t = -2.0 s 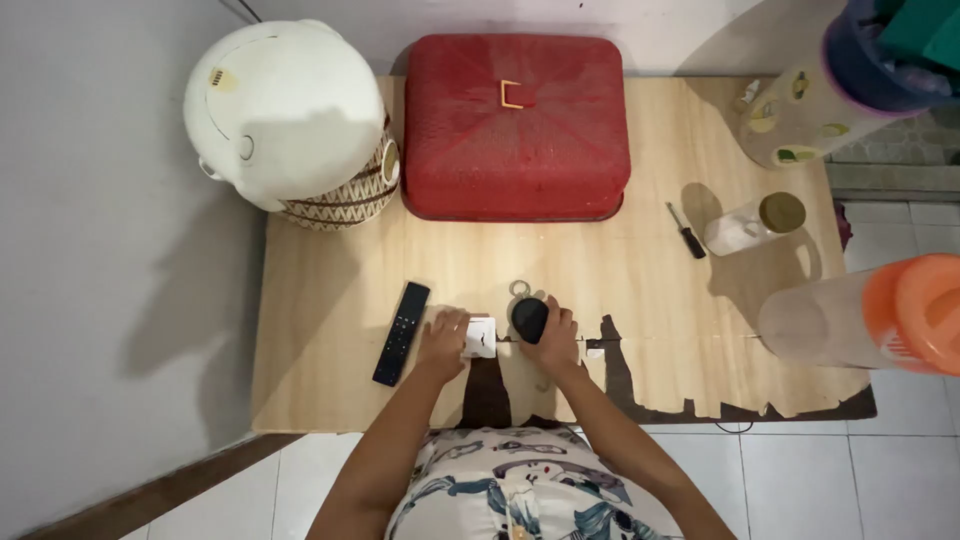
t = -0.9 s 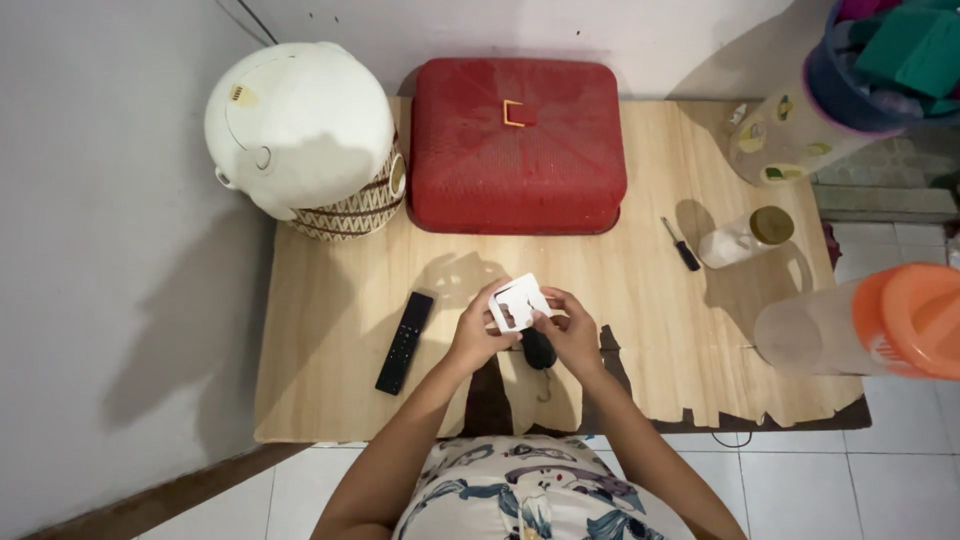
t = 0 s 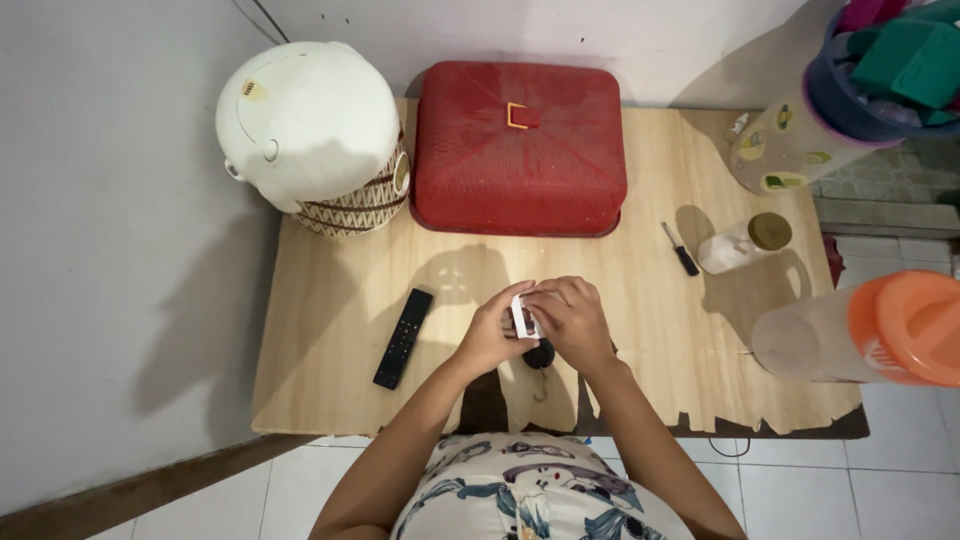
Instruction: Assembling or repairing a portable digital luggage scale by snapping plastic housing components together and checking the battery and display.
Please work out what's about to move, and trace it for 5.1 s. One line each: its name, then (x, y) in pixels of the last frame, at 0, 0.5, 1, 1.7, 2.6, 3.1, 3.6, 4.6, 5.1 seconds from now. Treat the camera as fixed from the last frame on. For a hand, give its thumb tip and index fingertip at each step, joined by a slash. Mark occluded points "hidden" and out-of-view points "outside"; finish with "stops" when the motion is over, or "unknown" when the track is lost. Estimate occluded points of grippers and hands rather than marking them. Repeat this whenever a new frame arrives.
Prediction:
white and yellow battery blister pack: (525, 316) (533, 304) (539, 307) (534, 306) (538, 302) (465, 305) (446, 307) (492, 275) (526, 276)
small black and silver battery: hidden hidden hidden hidden hidden (527, 277) (492, 259) (481, 252) (481, 252)
left hand: (535, 346)/(532, 282) (526, 340)/(523, 277) (533, 344)/(529, 283) (535, 334)/(536, 283) (525, 328)/(540, 289) (460, 327)/(451, 297) (441, 331)/(434, 304) (493, 298)/(482, 265) (532, 307)/(523, 266)
right hand: (533, 308)/(529, 298) (576, 311)/(576, 305) (560, 319)/(566, 309) (534, 309)/(539, 294) (545, 304)/(537, 290) (534, 279)/(529, 265) (489, 262)/(496, 257) (528, 258)/(532, 249) (534, 282)/(543, 270)

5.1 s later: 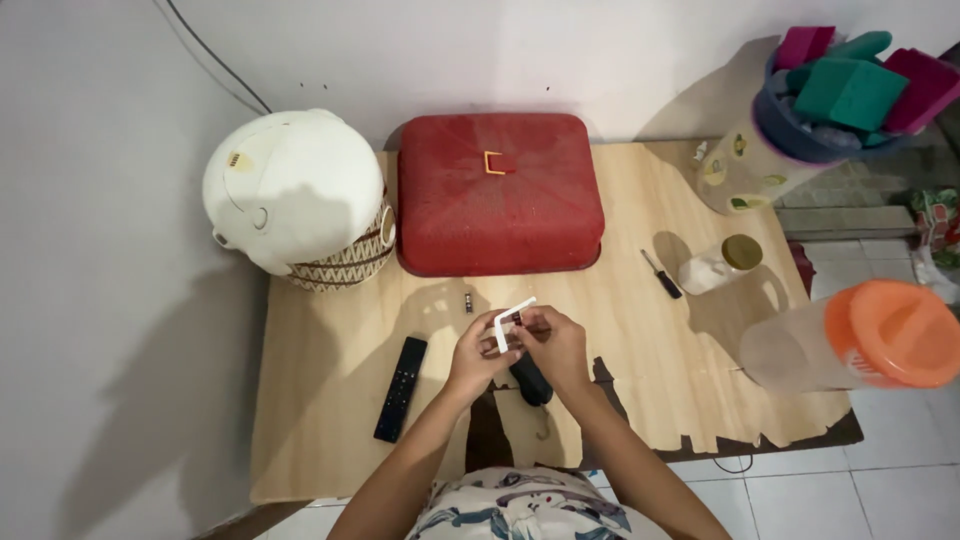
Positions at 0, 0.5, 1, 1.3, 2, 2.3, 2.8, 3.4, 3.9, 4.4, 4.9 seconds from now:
white and yellow battery blister pack: (510, 326) (505, 329) (453, 337) (424, 346) (407, 327) (438, 318) (502, 299) (510, 289) (493, 298) stops
black hanging luggage scale: (533, 378) (533, 378) (533, 378) (533, 378) (533, 378) (533, 378) (533, 378) (533, 378) (519, 380) (521, 382) (510, 399)
small black and silver battery: hidden hidden (502, 290) (480, 299) (472, 296) (461, 302) stops
left hand: (518, 354)/(506, 314) (511, 355)/(505, 316) (461, 363)/(447, 333) (441, 380)/(427, 360) (431, 369)/(416, 349) (452, 358)/(442, 336) (482, 355)/(454, 325) (470, 371)/(464, 354) (474, 386)/(472, 370) (465, 368)/(462, 356) (491, 345)/(516, 368)
right hand: (518, 329)/(526, 317) (513, 327)/(518, 317) (518, 292)/(516, 290) (489, 303)/(490, 298) (486, 297)/(489, 294) (486, 324)/(486, 320) (531, 319)/(531, 317) (542, 308)/(551, 300) (507, 405)/(540, 351) (533, 404)/(534, 334) (534, 414)/(504, 353)

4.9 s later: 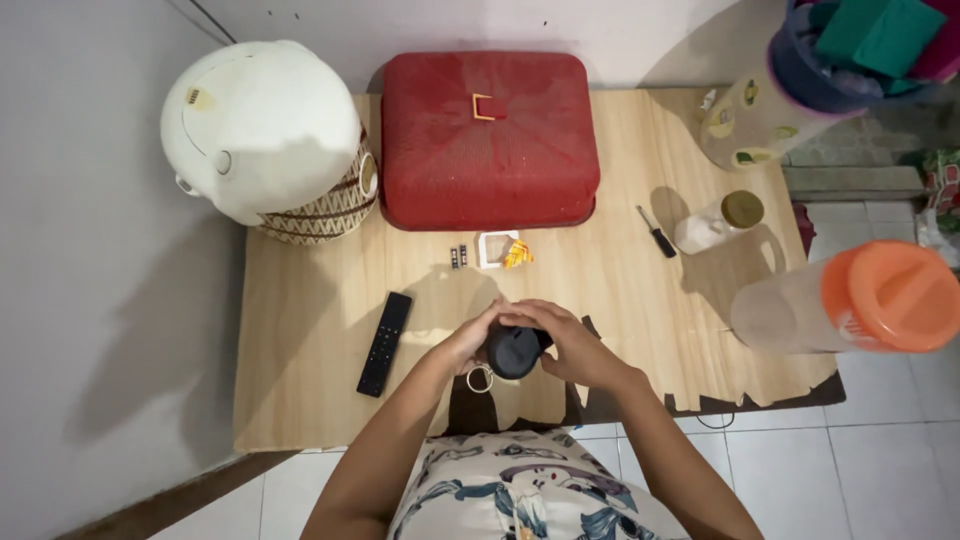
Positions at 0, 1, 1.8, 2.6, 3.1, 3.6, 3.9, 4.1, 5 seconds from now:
black hanging luggage scale: (516, 349) (507, 304) (498, 309) (500, 301) (490, 298) (483, 308) (489, 310) (494, 311) (535, 325)
small black scale battery cover: hidden hidden hidden hidden (528, 298) (576, 301) (585, 299) stops
left hand: (498, 295)/(522, 319) (484, 297)/(497, 278) (481, 312)/(485, 286) (487, 308)/(486, 281) (463, 297)/(474, 277) (460, 305)/(471, 291) (464, 307)/(473, 294) (471, 308)/(480, 295) (512, 319)/(515, 309)
right hand: (543, 364)/(515, 303) (510, 319)/(516, 304) (511, 317)/(519, 314) (499, 321)/(509, 311) (544, 308)/(533, 299) (580, 308)/(578, 300) (590, 305)/(589, 294) (590, 300)/(589, 287) (533, 350)/(542, 313)

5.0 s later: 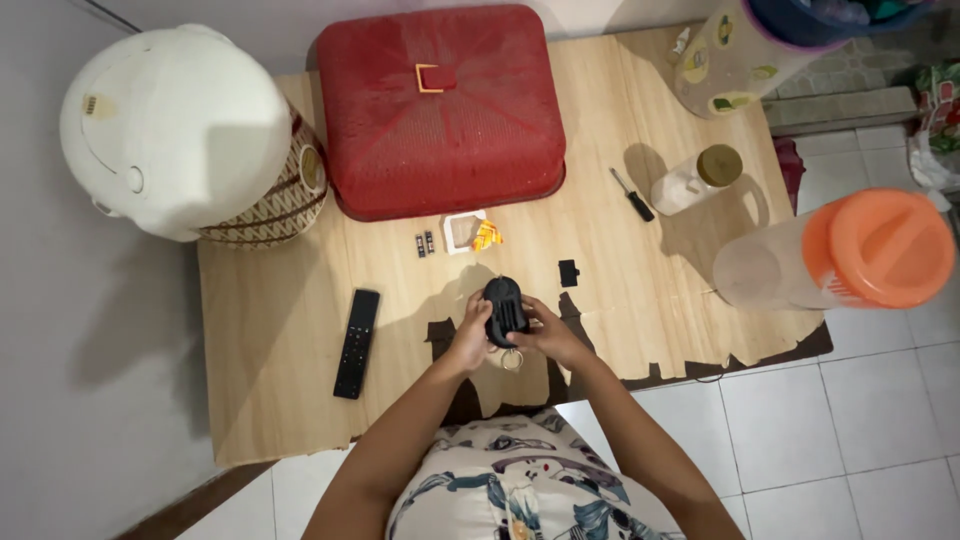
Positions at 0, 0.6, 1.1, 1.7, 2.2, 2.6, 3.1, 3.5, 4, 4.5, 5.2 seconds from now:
black hanging luggage scale: (504, 312) (524, 307) (520, 313) (510, 308) stops
black remote control: (357, 343) (357, 343) (357, 343) (327, 346) (350, 330) (389, 313) (418, 341) (407, 351) (400, 347) (350, 350) (330, 339)
black remote battery cover: hidden hidden hidden hidden hidden (394, 266) (426, 282) (428, 288) (424, 291) (397, 259) (371, 276)
left hand: (486, 301)/(491, 289) (506, 299)/(509, 292) (503, 310)/(498, 300) (369, 337)/(338, 318) (372, 343)/(348, 309) (403, 324)/(407, 290) (428, 307)/(445, 292) (425, 306)/(442, 305) (424, 309)/(433, 317) (364, 313)/(379, 318) (329, 317)/(358, 318)
right hand: (509, 334)/(516, 293) (526, 337)/(538, 300) (526, 336)/(539, 302) (458, 322)/(456, 295) (433, 325)/(433, 307) (443, 302)/(441, 282) (440, 306)/(445, 254) (433, 307)/(436, 257) (431, 294)/(436, 265) (418, 261)/(421, 255) (395, 297)/(385, 292)

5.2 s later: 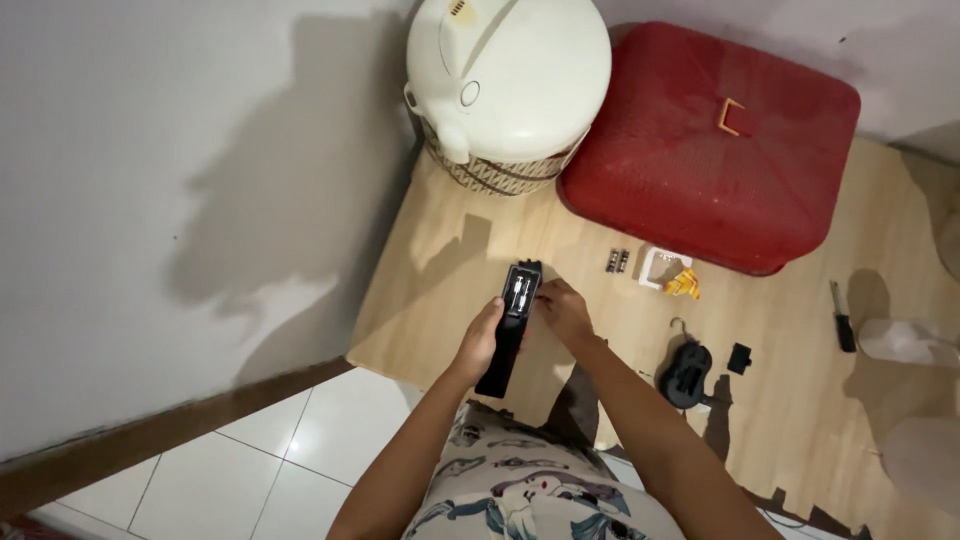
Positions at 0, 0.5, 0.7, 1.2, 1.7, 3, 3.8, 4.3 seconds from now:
black remote control: (509, 330) (528, 335) (543, 342) (557, 362) (559, 375) (580, 368) (634, 401) (633, 398)
black remote battery cover: (533, 273) (513, 284) stops
small black and white battery: (525, 294) (554, 302) (575, 314) (598, 335) (601, 353) (676, 361) (777, 407) (762, 410)
left hand: (497, 299)/(518, 312) (525, 305)/(541, 318) (543, 311)/(557, 323) (570, 329)/(578, 340) (573, 339)/(583, 353) (591, 337)/(599, 353) (656, 374)/(655, 391) (656, 371)/(656, 387)
right hand: (542, 302)/(537, 293) (568, 312)/(573, 303) (577, 326)/(584, 315) (593, 355)/(599, 344) (603, 361)/(608, 353) (667, 350)/(674, 344) (752, 404)/(766, 401) (752, 402)/(773, 403)

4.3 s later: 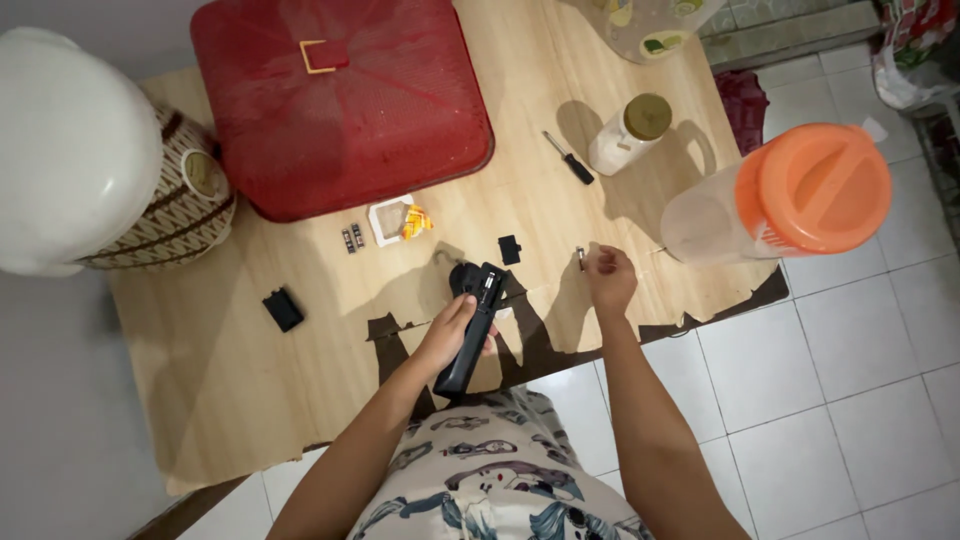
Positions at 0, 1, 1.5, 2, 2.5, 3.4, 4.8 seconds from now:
black remote control: (470, 333) (468, 333) (470, 333) (471, 324) (443, 329) (444, 321) (443, 336)
small black and white battery: (582, 258) (582, 258) (582, 258) (568, 247) (556, 238) (560, 217) (555, 260)
left hand: (470, 297)/(485, 309) (463, 293)/(487, 308) (480, 305)/(489, 310) (474, 299)/(485, 296) (440, 302)/(453, 312) (436, 291)/(456, 301) (445, 306)/(465, 306)
right hand: (583, 259)/(599, 248) (491, 306)/(496, 282) (492, 315)/(504, 281) (555, 262)/(559, 259) (551, 242)/(560, 236) (557, 224)/(570, 211) (472, 303)/(467, 298)

